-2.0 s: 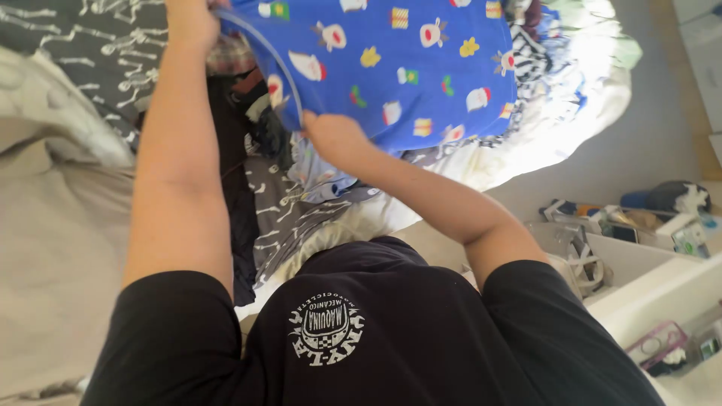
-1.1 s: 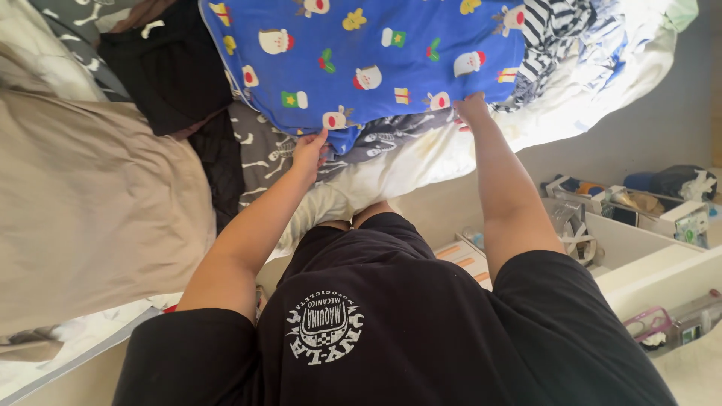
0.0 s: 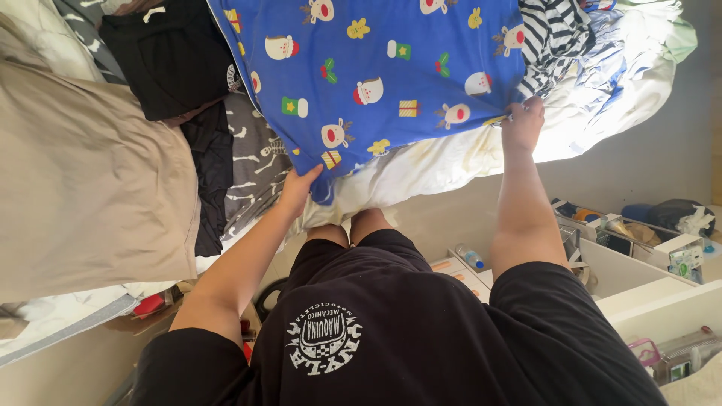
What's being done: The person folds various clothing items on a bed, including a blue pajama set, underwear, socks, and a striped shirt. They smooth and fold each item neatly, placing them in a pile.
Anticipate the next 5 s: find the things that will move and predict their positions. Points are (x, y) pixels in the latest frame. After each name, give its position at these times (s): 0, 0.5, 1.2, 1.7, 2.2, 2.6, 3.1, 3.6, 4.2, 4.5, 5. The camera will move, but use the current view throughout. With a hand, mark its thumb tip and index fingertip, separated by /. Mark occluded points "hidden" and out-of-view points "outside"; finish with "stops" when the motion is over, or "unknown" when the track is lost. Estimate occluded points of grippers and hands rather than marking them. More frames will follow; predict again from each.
blue Christmas pajama shirt: (372, 68) (372, 62) (379, 19) (367, 29) (378, 43) (387, 52) (370, 45) (374, 37) (366, 26) (371, 37) (376, 36)
left hand: (319, 167)/(318, 161) (295, 162)/(303, 161) (265, 70)/(258, 72) (244, 97)/(246, 97) (260, 140)/(265, 141) (264, 155)/(263, 154) (296, 93)/(316, 78) (297, 64)/(295, 51) (298, 75)/(292, 56) (290, 130)/(298, 123) (268, 30)/(260, 20)
right hand: (505, 119)/(509, 110) (513, 94)/(512, 86) (514, 59)/(540, 49) (526, 58)/(548, 46) (534, 93)/(551, 77) (533, 99)/(545, 77) (340, 84)/(323, 72) (341, 82)/(326, 65) (354, 70)/(350, 52) (372, 124)/(358, 117) outside

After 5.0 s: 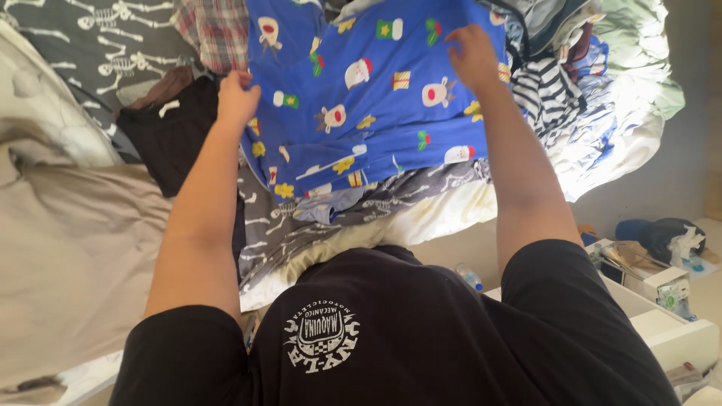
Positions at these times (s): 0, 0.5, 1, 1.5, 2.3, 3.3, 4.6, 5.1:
blue Christmas pajama shirt: (370, 96) (378, 96) (386, 90) (390, 79) (383, 98) (372, 103) (390, 94) (403, 87)
left hand: (256, 87)/(247, 77) (294, 27)/(260, 6) outside outside (287, 143)/(300, 127) (281, 114)/(288, 122) (326, 125)/(339, 102) (399, 79)/(405, 65)
right hand: (451, 49)/(450, 38) (444, 19)/outside (496, 24)/(499, 10) outside (476, 79)/(470, 52) (345, 92)/(347, 92) (531, 41)/(532, 55) (499, 84)/(508, 84)

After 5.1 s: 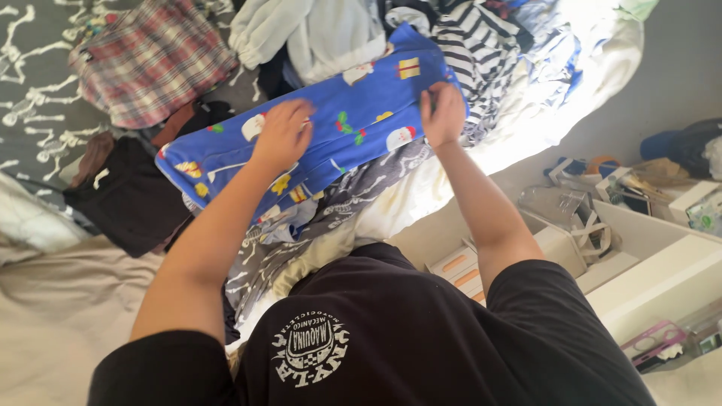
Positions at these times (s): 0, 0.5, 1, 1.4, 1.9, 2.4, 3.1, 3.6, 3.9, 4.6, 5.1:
blue Christmas pajama shirt: (322, 130) (324, 124) (337, 126) (330, 123) (277, 147) (277, 147) (273, 148) (274, 145) (279, 138) (283, 141) (294, 141)
left hand: (310, 127)/(310, 112) (400, 68)/(385, 56) (408, 87)/(410, 48) (398, 79)/(413, 48) (281, 131)/(299, 122) (295, 123)/(294, 103) (293, 102)/(299, 86) (304, 138)/(316, 122) (317, 91)/(311, 89) (317, 88)/(321, 71) (329, 66)/(324, 49)
right hand: (428, 90)/(437, 88) (426, 108)/(439, 118) (432, 100)/(438, 106) (420, 97)/(425, 100) (315, 167)/(305, 158) (333, 143)/(329, 132) (341, 114)/(332, 115) (319, 147)/(317, 134) (359, 108)/(375, 101) (346, 123)/(357, 110) (365, 100)/(372, 87)

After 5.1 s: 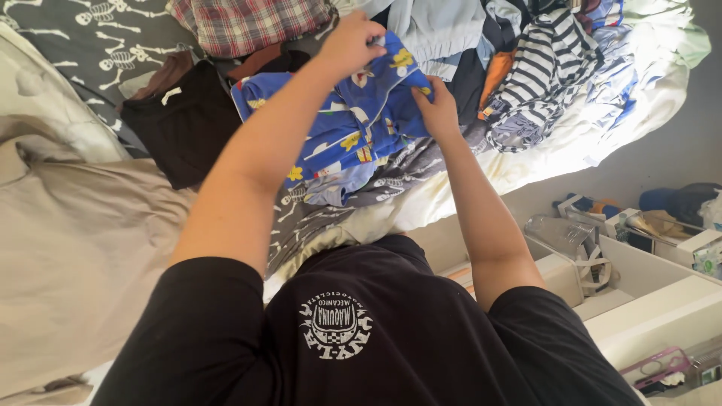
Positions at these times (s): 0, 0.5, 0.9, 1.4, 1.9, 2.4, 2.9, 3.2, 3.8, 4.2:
blue Christmas pajama shirt: (336, 118) (336, 124) (328, 124) (327, 122) (339, 130) (299, 125) (295, 132) (299, 129) (293, 146) (234, 190)
left hand: (384, 53)/(382, 35) (373, 69)/(370, 57) (360, 104)/(349, 94) (345, 91)/(338, 67) (383, 74)/(385, 74) (289, 79)/(297, 70) (268, 117)/(255, 114) (254, 97)/(254, 98) (260, 96)/(276, 110) (229, 181)/(230, 164)
right hand: (413, 89)/(421, 79) (411, 119)/(428, 105) (362, 140)/(370, 107) (382, 115)/(392, 105) (406, 121)/(406, 121) (321, 152)/(334, 147) (316, 138)/(322, 115) (331, 162)/(350, 125) (324, 151)/(323, 120) (287, 193)/(250, 196)

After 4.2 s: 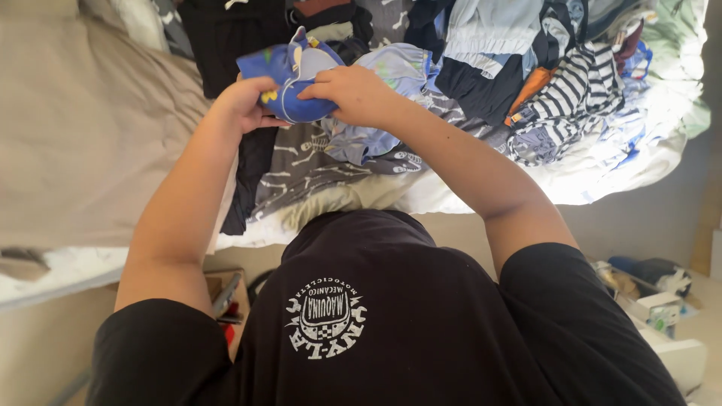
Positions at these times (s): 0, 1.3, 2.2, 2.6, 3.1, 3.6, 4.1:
blue Christmas pajama shirt: (291, 85) (319, 158) (320, 158) (322, 157) (305, 163) stops
blue Christmas pajama shorts: (389, 90) (389, 90) (389, 90) (401, 101) (392, 103) (417, 121) (436, 79)
left hand: (278, 85)/(280, 74) (306, 166)/(304, 157) (292, 128)/(289, 114) (341, 197)/(349, 169) (335, 158)/(337, 151) (397, 51)/outside outside
right hand: (333, 112)/(302, 97) (349, 161)/(335, 149) (363, 121)/(374, 113) (421, 98)/(457, 103) (414, 103)/(427, 101) (420, 67)/(426, 57) (446, 16)/(445, 7)

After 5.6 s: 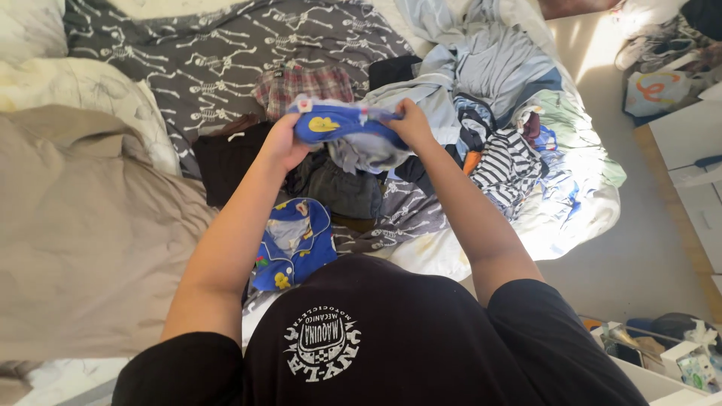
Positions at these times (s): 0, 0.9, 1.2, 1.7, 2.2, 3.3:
blue Christmas pajama shorts: (350, 133) (341, 134) (338, 147) (331, 151) (338, 162) (361, 135)
left hand: (303, 114)/(321, 111) (287, 123)/(300, 118) (297, 144)/(299, 147) (287, 134)/(304, 131) (291, 146)/(298, 142) (288, 105)/(317, 112)
right hand: (378, 121)/(391, 114) (398, 111)/(384, 108) (388, 109)/(373, 114) (385, 135)/(375, 137) (374, 134)/(357, 133) (393, 189)/(398, 182)

